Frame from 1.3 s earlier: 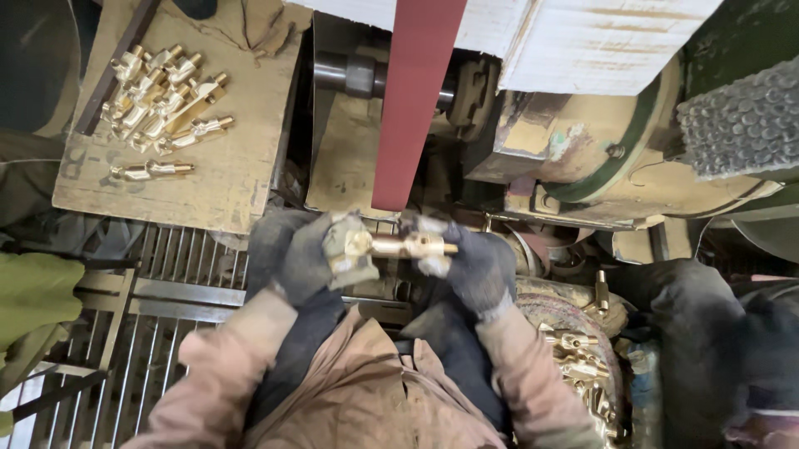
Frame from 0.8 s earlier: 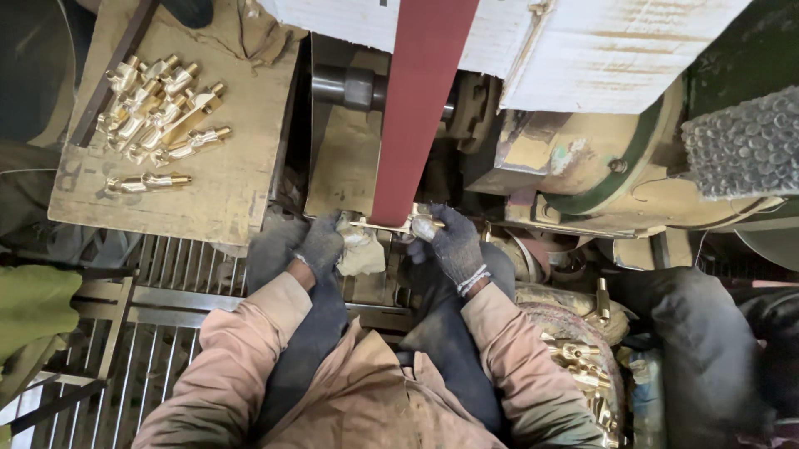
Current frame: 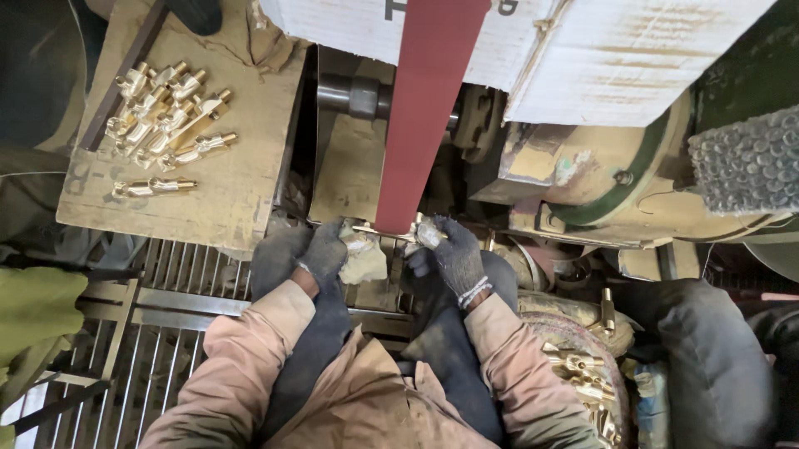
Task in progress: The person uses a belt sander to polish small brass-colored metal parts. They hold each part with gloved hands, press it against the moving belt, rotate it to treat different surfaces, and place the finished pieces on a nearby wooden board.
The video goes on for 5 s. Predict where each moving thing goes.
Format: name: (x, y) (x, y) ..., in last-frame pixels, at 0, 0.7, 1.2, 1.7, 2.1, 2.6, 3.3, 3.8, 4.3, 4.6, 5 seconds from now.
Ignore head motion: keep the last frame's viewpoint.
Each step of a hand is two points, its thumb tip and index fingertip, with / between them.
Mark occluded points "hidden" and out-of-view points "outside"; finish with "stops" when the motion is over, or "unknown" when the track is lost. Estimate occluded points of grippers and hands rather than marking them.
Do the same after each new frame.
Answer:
brass tap body: (392, 233) (416, 251) (413, 242) (402, 298) (470, 307) (572, 417) hidden hidden hidden hidden hidden
brass tap body: (200, 150) (200, 150) (200, 150) (200, 150) (200, 150) (200, 150) (200, 150) (200, 150) (200, 143) (213, 142) (230, 163)
small grayish cloth rag: (363, 259) (377, 272) (376, 261) (362, 289) (366, 280) (361, 283) (363, 282) (330, 255) (184, 149) (201, 163) (219, 180)
left hand: (375, 229)/(376, 214) (392, 256)/(397, 236) (391, 243)/(393, 220) (374, 283)/(385, 254) (384, 281)/(391, 252) (374, 287)/(380, 262) (378, 283)/(384, 255) (332, 240)/(335, 219) (194, 134)/(179, 118) (197, 112)/(194, 110) (202, 128)/(206, 118)
right hand: (423, 227)/(416, 224) (440, 262)/(439, 241) (436, 250)/(435, 236) (431, 332)/(418, 295) (478, 364)/(490, 315) (586, 443)/(589, 415) (598, 398)/(607, 380) (453, 305)/(452, 286) (457, 298)/(455, 281) stops

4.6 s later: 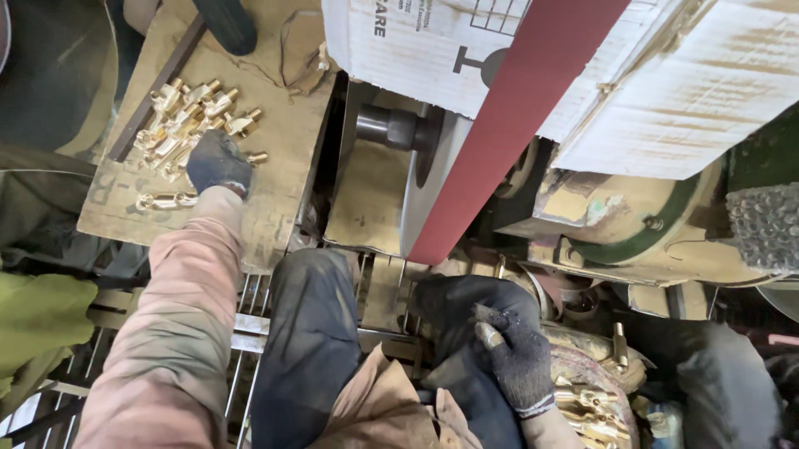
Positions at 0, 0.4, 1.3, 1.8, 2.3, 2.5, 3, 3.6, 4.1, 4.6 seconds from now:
brass tap body: (242, 161) (259, 184) (430, 365) (433, 344) (437, 331) (435, 291) (428, 264) (422, 261) (417, 260) (408, 263)
small grayish cloth rag: (236, 185) (253, 202) (405, 386) (382, 356) (385, 342) (393, 305) (399, 285) (397, 297) (394, 309) (391, 307)
left hand: (236, 135)/(233, 132) (242, 152)/(247, 142) (403, 364)/(430, 347) (388, 315)/(392, 321) (413, 343)/(412, 312) (419, 313)/(413, 271) (421, 275)/(408, 267) (410, 274)/(413, 264) (416, 288)/(423, 278) (415, 269)/(425, 270)
right hand: (483, 327)/(481, 309) (483, 326)/(482, 309) (435, 310)/(412, 310) (488, 326)/(470, 303) (469, 362)/(476, 319) (466, 322)/(476, 293) (451, 285)/(458, 261) (442, 259)/(452, 225) (437, 227)/(434, 213) (437, 215)/(427, 227)

